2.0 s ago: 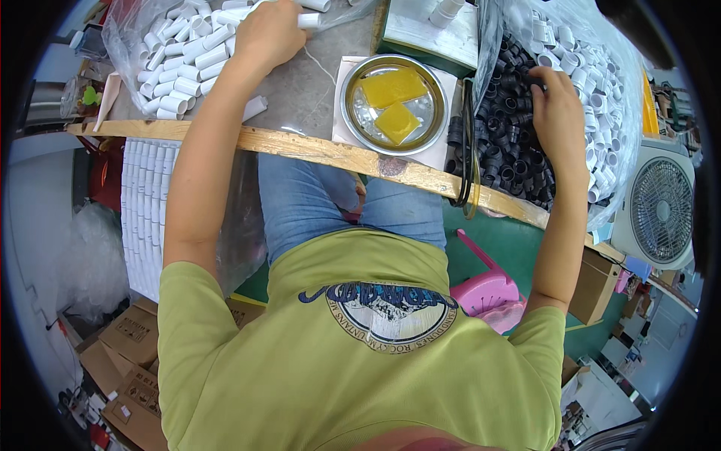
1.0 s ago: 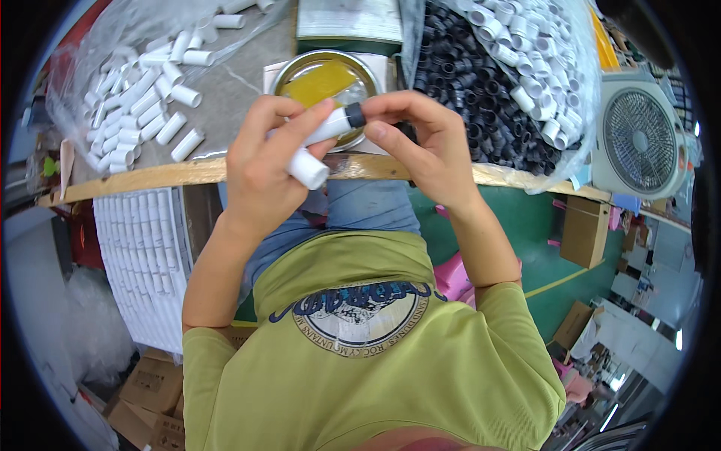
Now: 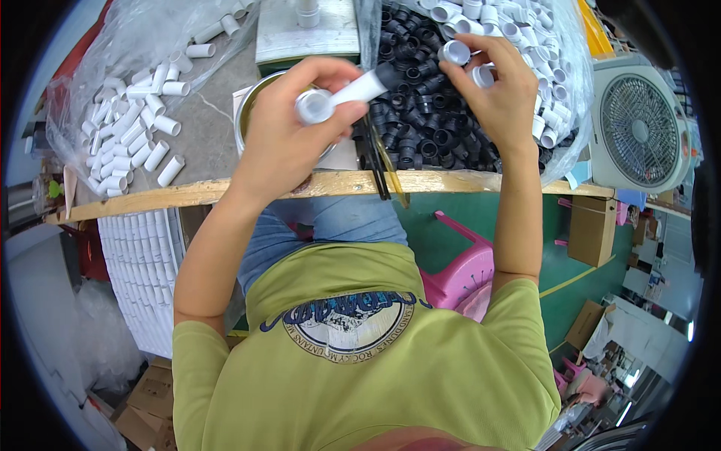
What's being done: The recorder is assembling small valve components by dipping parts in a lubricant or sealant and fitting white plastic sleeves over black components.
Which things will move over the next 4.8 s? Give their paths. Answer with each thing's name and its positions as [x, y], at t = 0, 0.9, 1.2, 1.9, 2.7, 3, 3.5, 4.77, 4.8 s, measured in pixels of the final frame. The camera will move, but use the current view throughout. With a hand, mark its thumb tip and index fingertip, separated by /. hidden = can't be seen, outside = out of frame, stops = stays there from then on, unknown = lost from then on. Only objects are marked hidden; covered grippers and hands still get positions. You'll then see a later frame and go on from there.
white tube with sleeve fitted: [314, 107] [287, 3] [243, 97] [262, 215] [201, 46] [213, 64] [189, 125] [256, 132] [250, 127]
white plastic tube: [358, 90] [302, 110] [285, 117] [289, 236] hidden hidden hidden hidden hidden
short white sleeve: [456, 53] [339, 71] [293, 86] [314, 224] hidden hidden hidden hidden hidden
short white sleeve: [483, 76] [343, 5] [376, 126] [342, 222] [357, 144] [361, 124] [336, 127] [316, 111] [308, 107]
white plastic tube: hidden hidden hidden hidden hidden [226, 71] [236, 118] [295, 144] [288, 138]
black plastic insert: hidden hidden hidden hidden hidden [314, 111] [286, 95] hidden hidden
left hand: [362, 108]/[359, 81] [299, 16]/outside [281, 132]/[296, 115] [290, 268]/[300, 230] [197, 51]/[189, 35] [222, 82]/[217, 63] [227, 127]/[210, 101] [306, 164]/[283, 130] [302, 156]/[279, 124]
right hand: [450, 66]/[461, 41] [318, 19]/[331, 3] [336, 99]/[320, 56] [304, 239]/[293, 211] [422, 47]/[415, 31] [331, 120]/[327, 108] [297, 110]/[296, 94] [295, 124]/[293, 69] [292, 130]/[286, 72]

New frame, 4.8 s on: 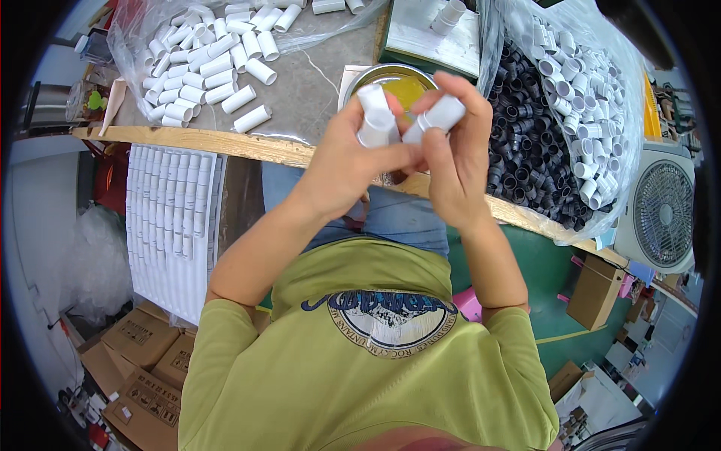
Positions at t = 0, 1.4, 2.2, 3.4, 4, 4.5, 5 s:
white tube with sleeve fitted: [374, 106] [355, 216] hidden hidden hidden hidden hidden
short white sleeve: [446, 112] [403, 247] hidden hidden hidden hidden hidden
white plastic tube: [417, 132] [374, 248] hidden hidden hidden hidden hidden
white plastic tube: hidden hidden hidden [295, 85] [399, 136] [415, 125] [453, 112]
black plastic insert: hidden hidden hidden [419, 124] [424, 135] [442, 120] [489, 114]
left hand: [422, 153]/[402, 114] [380, 259]/[376, 234] [154, 271]/[143, 269] [294, 101]/[287, 79] [397, 145]/[403, 119] [421, 145]/[428, 112] [451, 132]/[460, 99]
right hand: [427, 127]/[445, 74] [396, 273]/[391, 267] [544, 126]/[549, 112] [416, 131]/[429, 117] [438, 131]/[435, 122] [565, 108]/[570, 77] [498, 148]/[515, 84]

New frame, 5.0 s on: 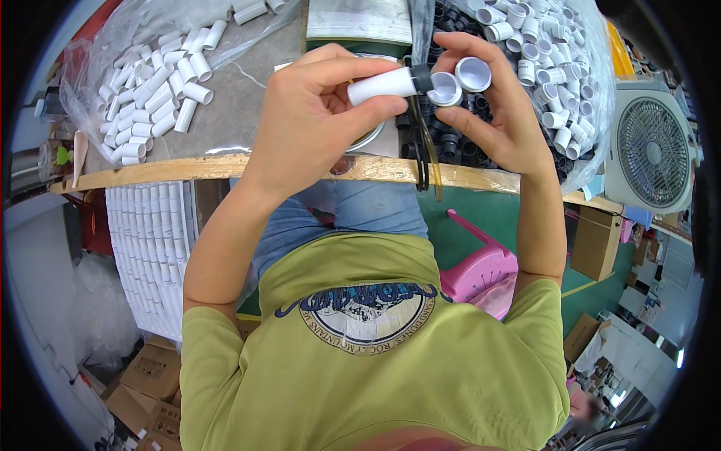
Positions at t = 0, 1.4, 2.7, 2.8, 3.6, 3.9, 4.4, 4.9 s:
white plastic tube: [381, 87] [337, 117] hidden hidden [273, 81] [245, 90] [233, 121] [271, 115]
short white sleeve: [444, 88] [370, 102] hidden hidden [274, 76] [247, 88] [222, 112] [272, 105]
short white sleeve: [473, 74] [410, 111] [474, 74] [473, 74] [470, 70] [400, 82] [370, 63] [371, 63]
white plastic tube: hidden hidden hidden hidden hidden [259, 98] [273, 93] [323, 96]
black plastic insert: hidden hidden hidden hidden [435, 57] [368, 88] [330, 70] [359, 88]
left hand: [383, 108]/[386, 71] [350, 137]/[336, 108] [221, 10]/[228, 2] outside [263, 88]/[276, 60] [247, 108]/[249, 85] [266, 105]/[266, 82] [310, 112]/[306, 90]
right hand: [441, 114]/[441, 39] [355, 112]/[368, 105] [466, 74]/[458, 48] [467, 72]/[463, 51] [434, 73]/[447, 57] [371, 97]/[379, 76] [334, 88]/[334, 64] [353, 115]/[325, 45]

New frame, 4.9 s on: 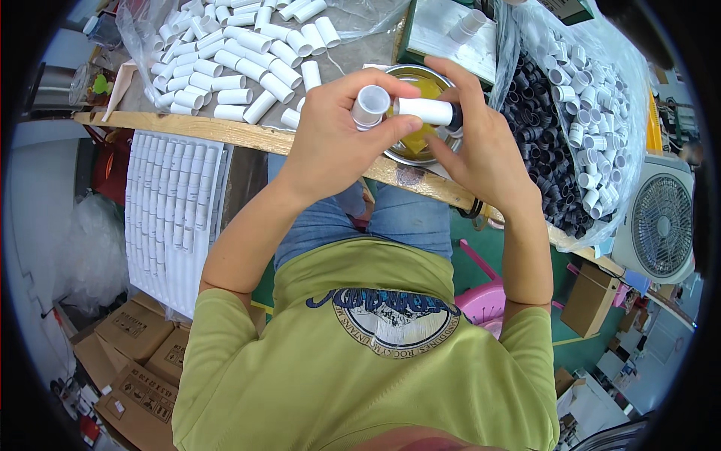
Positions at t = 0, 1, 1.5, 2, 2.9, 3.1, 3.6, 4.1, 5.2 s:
white plastic tube: [368, 110] [403, 99] [421, 161] [416, 183] hidden hidden hidden hidden hidden
short white sleeve: [373, 101] [413, 66] [427, 164] [420, 183] hidden hidden hidden hidden hidden
short white sleeve: [468, 95] [477, 98] [463, 143] [453, 170] hidden hidden hidden hidden hidden
white plastic tube: [425, 110] [447, 121] [437, 149] [432, 171] hidden hidden hidden hidden hidden
white plastic tube: hidden hidden hidden hidden hidden [370, 41] [450, 98] [474, 103] hidden
black plastic insert: hidden hidden hidden hidden [499, 97] [433, 90] [467, 97] [501, 104] hidden
left hand: [409, 121]/[409, 99] [448, 111]/[468, 68] [440, 165]/[452, 126] [423, 196]/[429, 176] [349, 31]/[344, 13] [364, 40]/[353, 21] [422, 111]/[436, 93] [460, 106]/[452, 74] [457, 19]/outside
right hand: [436, 134]/[437, 64] [490, 108]/[477, 77] [454, 140]/[456, 133] [444, 178]/[451, 169] [500, 108]/[504, 104] [441, 100]/[444, 91] [465, 112]/[463, 93] [561, 88]/[560, 66] [474, 45]/[485, 24]

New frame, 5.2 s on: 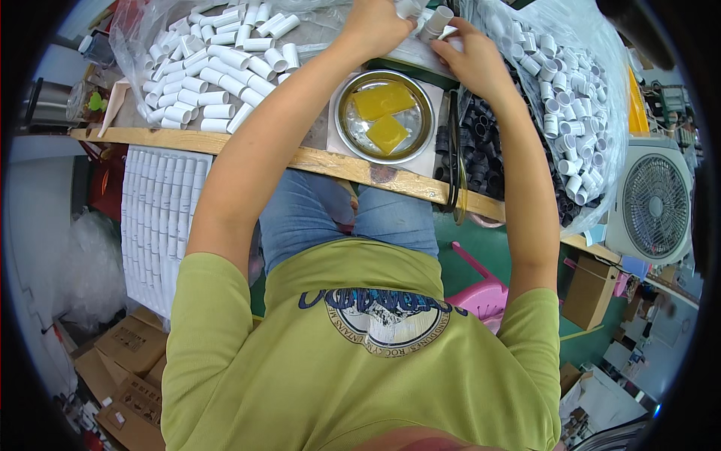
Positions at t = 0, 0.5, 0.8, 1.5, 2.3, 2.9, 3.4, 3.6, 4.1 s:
white plastic tube: hidden [404, 117] [380, 190] [180, 236] hidden hidden hidden hidden hidden
short white sleeve: hidden [428, 106] [416, 171] [182, 225] hidden hidden hidden hidden hidden
short white sleeve: [451, 36] [460, 122] [454, 172] [476, 133] hidden hidden hidden hidden [434, 135]
white plastic tube: hidden hidden hidden hidden hidden hidden [272, 118] [305, 84] [360, 77]
left hand: [419, 21]/outside [409, 139]/[406, 100] [375, 180]/[393, 140] [190, 243]/[175, 234] [178, 260]/[155, 266] [248, 152]/[247, 136] [267, 122]/[274, 101] [302, 103]/[302, 78] [363, 91]/[365, 62]
right hand: [440, 44]/[451, 23] [421, 112]/[419, 102] [416, 178]/[410, 147] [450, 123]/[446, 112] [513, 128]/[520, 115] [516, 106]/[527, 95] [530, 107]/[538, 100] [533, 119]/[540, 110] [418, 129]/[421, 119]

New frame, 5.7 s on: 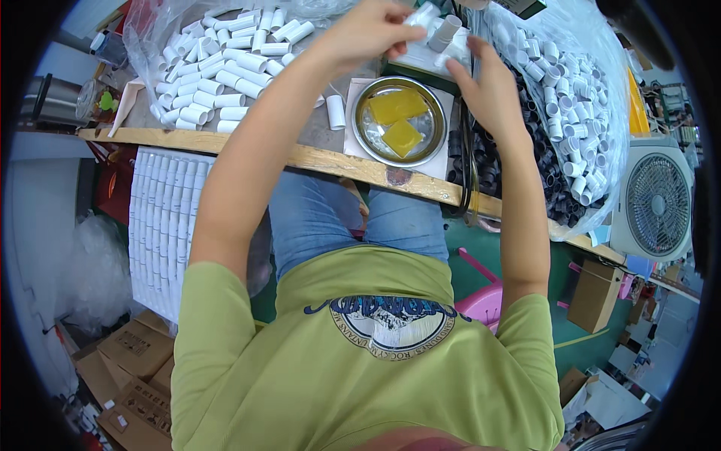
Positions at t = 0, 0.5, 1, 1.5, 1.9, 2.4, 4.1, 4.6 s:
short white sleeve: [427, 12] [442, 178] [459, 220] [528, 274] [522, 259] [547, 272] [548, 271] [621, 227]
white plastic tube: [412, 25] [413, 181] [439, 217] hidden hidden hidden hidden [607, 236]
left hand: [420, 39]/[418, 31] [417, 196]/[418, 168] [433, 226]/[456, 205] [516, 261]/[532, 259] [513, 250]/[517, 246] [540, 262]/[536, 257] [544, 268]/[536, 265] [609, 260]/[596, 254]
right hand: [452, 58]/[474, 38] [430, 185]/[437, 165] [454, 225]/[458, 214] [423, 231]/[420, 230] [427, 227]/[433, 225] [407, 164]/[410, 154] [408, 206]/[408, 203] [428, 235]/[427, 233]

